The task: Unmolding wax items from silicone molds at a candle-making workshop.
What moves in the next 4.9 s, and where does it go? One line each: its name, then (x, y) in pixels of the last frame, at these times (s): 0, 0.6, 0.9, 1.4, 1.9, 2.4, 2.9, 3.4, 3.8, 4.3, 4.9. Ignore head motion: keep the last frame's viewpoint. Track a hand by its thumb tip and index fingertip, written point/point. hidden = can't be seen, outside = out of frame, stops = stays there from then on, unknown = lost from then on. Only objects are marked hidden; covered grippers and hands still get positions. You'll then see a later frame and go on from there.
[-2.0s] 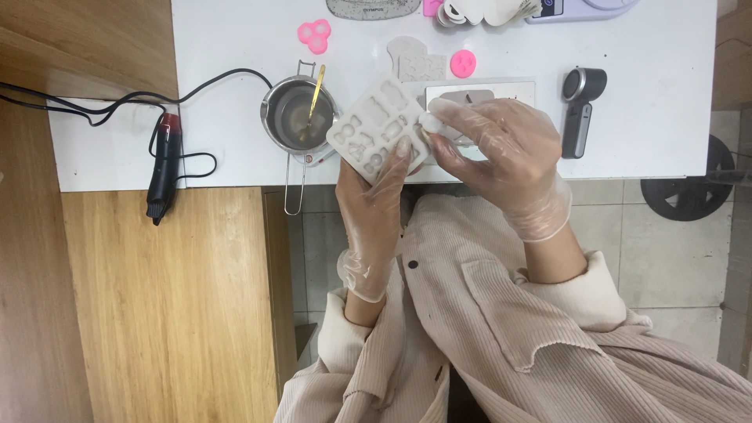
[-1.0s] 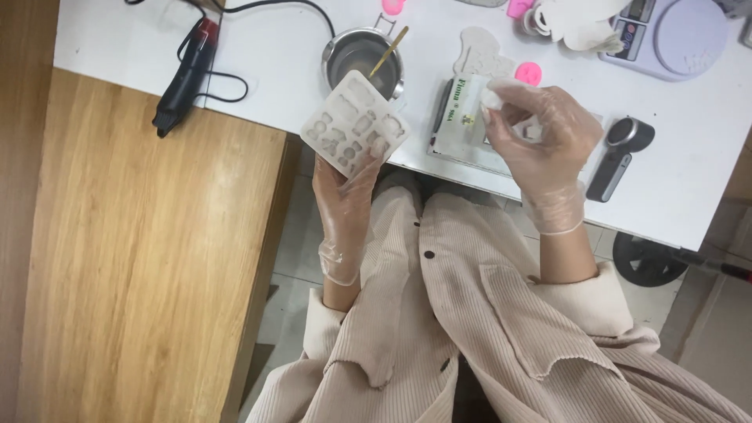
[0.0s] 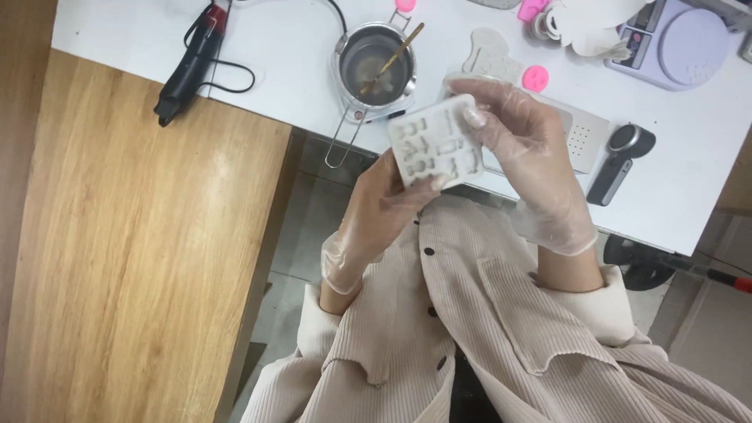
white multi-cavity silicone mold: (436, 143) (547, 147) (544, 164) (554, 133) (549, 148) (526, 143) (498, 139) (395, 128) (323, 137) (399, 130) (470, 142)
small white wax piece: hidden hidden hidden hidden (593, 117) (561, 113) (548, 101) (426, 88) hidden hidden hidden
left hand: (435, 179)/(430, 153) (515, 158)/(513, 139) (521, 151)/(522, 143) (535, 128)/(524, 131) (534, 137)/(533, 130) (507, 131)/(508, 120) (473, 122)/(479, 117) (368, 133)/(370, 119) (296, 136)/(303, 126) (378, 129)/(377, 117) (466, 138)/(447, 127)
right hand: (467, 112)/(454, 87) (618, 114)/(613, 92) (597, 132)/(598, 113) (551, 149)/(639, 102) (598, 137)/(619, 111) (557, 138)/(598, 92) (573, 108)/(563, 83) (446, 81)/(434, 68) (411, 68)/(403, 60) (441, 123)/(435, 83) (492, 131)/(521, 107)

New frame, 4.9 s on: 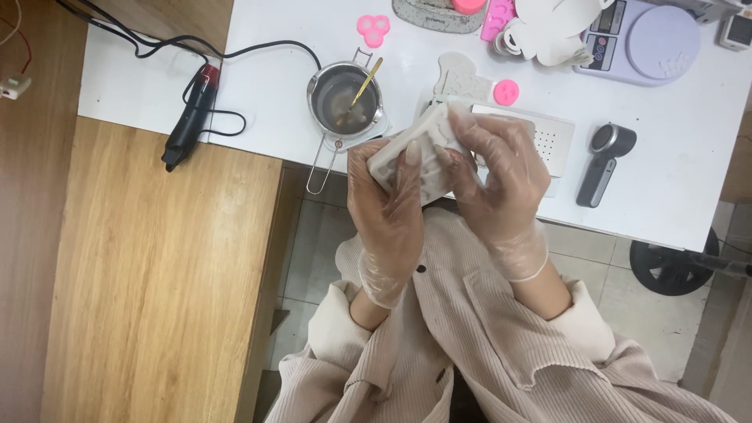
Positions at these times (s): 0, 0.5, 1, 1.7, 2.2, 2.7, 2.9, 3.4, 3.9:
white multi-cavity silicone mold: (421, 157) (430, 149) (423, 146) (323, 159) (321, 147) (345, 145) (378, 144) (617, 155) (605, 154)
small white wax piece: hidden (450, 110) (451, 108) (378, 92) hidden hidden hidden hidden hidden
left hand: (414, 155)/(399, 146) (420, 145)/(409, 138) (403, 136)/(402, 133) (291, 166)/(302, 158) (291, 156)/(306, 146) (319, 154)/(325, 144) (346, 152)/(354, 140) (517, 184)/(492, 148) (511, 181)/(546, 107)
right hand: (443, 145)/(461, 121) (460, 125)/(472, 114) (467, 100)/(453, 111) (387, 82)/(384, 91) (353, 99)/(347, 86) (359, 102)/(361, 83) (395, 146)/(396, 117) (638, 158)/(640, 137) (619, 151)/(614, 136)

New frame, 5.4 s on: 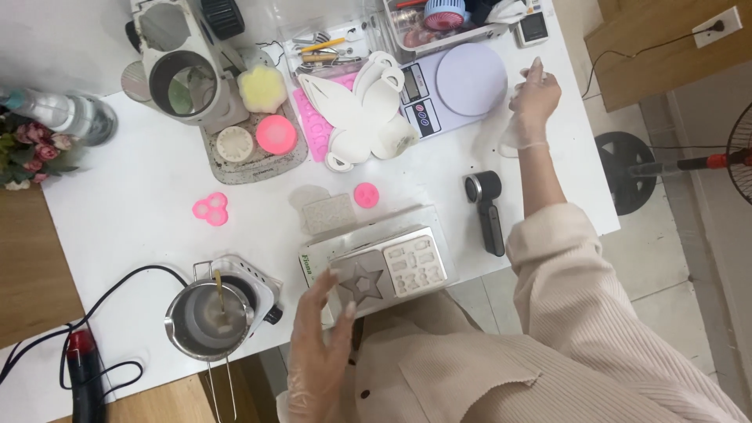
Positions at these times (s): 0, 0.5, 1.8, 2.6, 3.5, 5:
left hand: (351, 303)/(325, 267) (256, 312)/(282, 251) outside/(250, 409) outside outside/(227, 416) outside
right hand: (536, 59)/(525, 73) (275, 356)/(278, 326) outside outside outside outside

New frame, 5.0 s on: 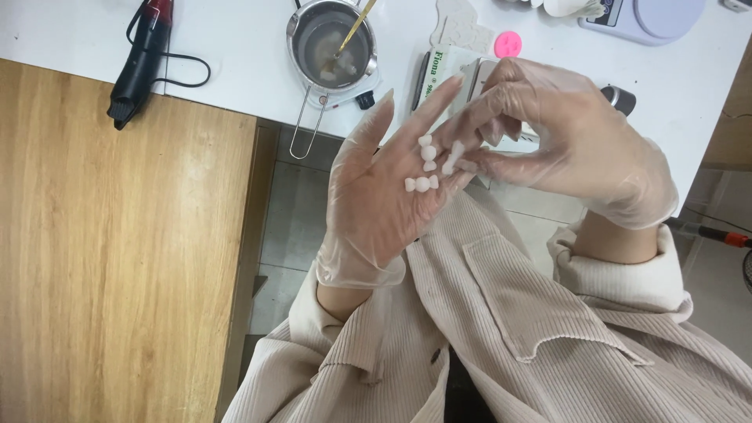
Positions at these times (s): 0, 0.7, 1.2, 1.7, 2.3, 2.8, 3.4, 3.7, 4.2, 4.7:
white wax bow: (452, 157) (495, 146) (511, 187) (509, 148) (423, 81) hidden hidden hidden hidden hidden
white wax candy shape: (422, 183) (426, 196) (434, 202) (423, 191) (357, 179) (344, 177) (439, 132) (456, 130) (457, 132) (372, 59)
white wax candy shape: (428, 153) (440, 166) (455, 180) (436, 166) (357, 158) (341, 149) (440, 96) (459, 92) (461, 96) (308, 124)
left hand: (377, 104)/(454, 96) (394, 103)/(488, 98) (437, 99)/(523, 139) (409, 100)/(493, 113) (320, 121)/(384, 105) (277, 118)/(352, 81) (360, 60)/(459, 15) (384, 50)/(486, 11) (389, 55)/(489, 13) (264, 104)/(304, 65)
right hand: (472, 167)/(465, 141) (505, 183)/(544, 102) (513, 215)/(526, 160) (484, 162)/(542, 131) (418, 98)/(437, 67) (402, 60)/(402, 46) (453, 156)/(470, 112) (466, 143)/(486, 117) (467, 144)/(483, 123) (379, 69)/(388, 56)

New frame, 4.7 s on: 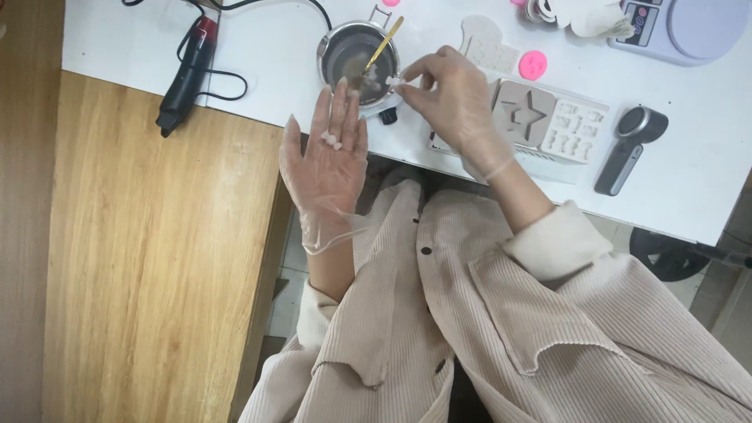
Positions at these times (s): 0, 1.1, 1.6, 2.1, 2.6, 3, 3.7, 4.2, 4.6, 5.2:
pink three-cavity silicone mold: (391, 2) (391, 2) (391, 2) (391, 2) (391, 2) (391, 2) (391, 2) (391, 2) (391, 2) outside
gold stirring spoon: (382, 47) (382, 47) (382, 47) (382, 47) (406, 48) (398, 71) (402, 67) (407, 89) (414, 38) (414, 38)
left hand: (292, 120)/(331, 85) (318, 147)/(347, 120) (433, 173)/(443, 143) (428, 312)/(382, 177) (344, 161)/(321, 145) (364, 148)/(343, 135) (350, 146)/(362, 156) (349, 146)/(362, 157) (344, 138)/(346, 140) (308, 139)/(301, 132)
right hand: (402, 91)/(412, 79) (375, 74)/(371, 54) (589, 138)/(591, 114) (481, 52)/(478, 32) (418, 26)/(423, 27) (403, 59)/(397, 59) (423, 51)/(419, 54) (430, 60)/(423, 70) outside (421, 15)/outside

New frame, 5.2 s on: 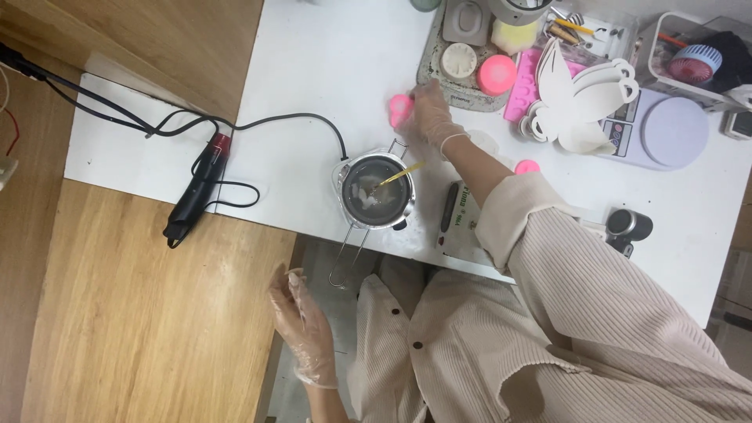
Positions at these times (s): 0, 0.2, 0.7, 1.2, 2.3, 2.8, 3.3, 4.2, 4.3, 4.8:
pink three-cavity silicone mold: (401, 109) (406, 111) (521, 178) outside outside outside outside (613, 350) stops
white wax flower: hidden hidden (489, 117) (546, 267) (593, 309) (587, 294) (579, 283) (623, 263) (681, 281) outside
left hand: (295, 279)/(287, 265) (303, 275)/(295, 255) (362, 262)/(367, 230) (520, 290)/(531, 270) (564, 322)/(557, 305) (553, 308)/(542, 293) (545, 293)/(534, 284) (514, 266)/(517, 263) (518, 272)/(519, 265) (526, 283)/(526, 279)
right hand: (399, 125)/(411, 90) (404, 118)/(420, 102) (499, 147)/(503, 127) (572, 288)/(552, 264) (579, 320)/(624, 288) (578, 301)/(619, 288) (562, 294)/(605, 284) (666, 286)/(635, 246) (721, 307)/(703, 259) outside

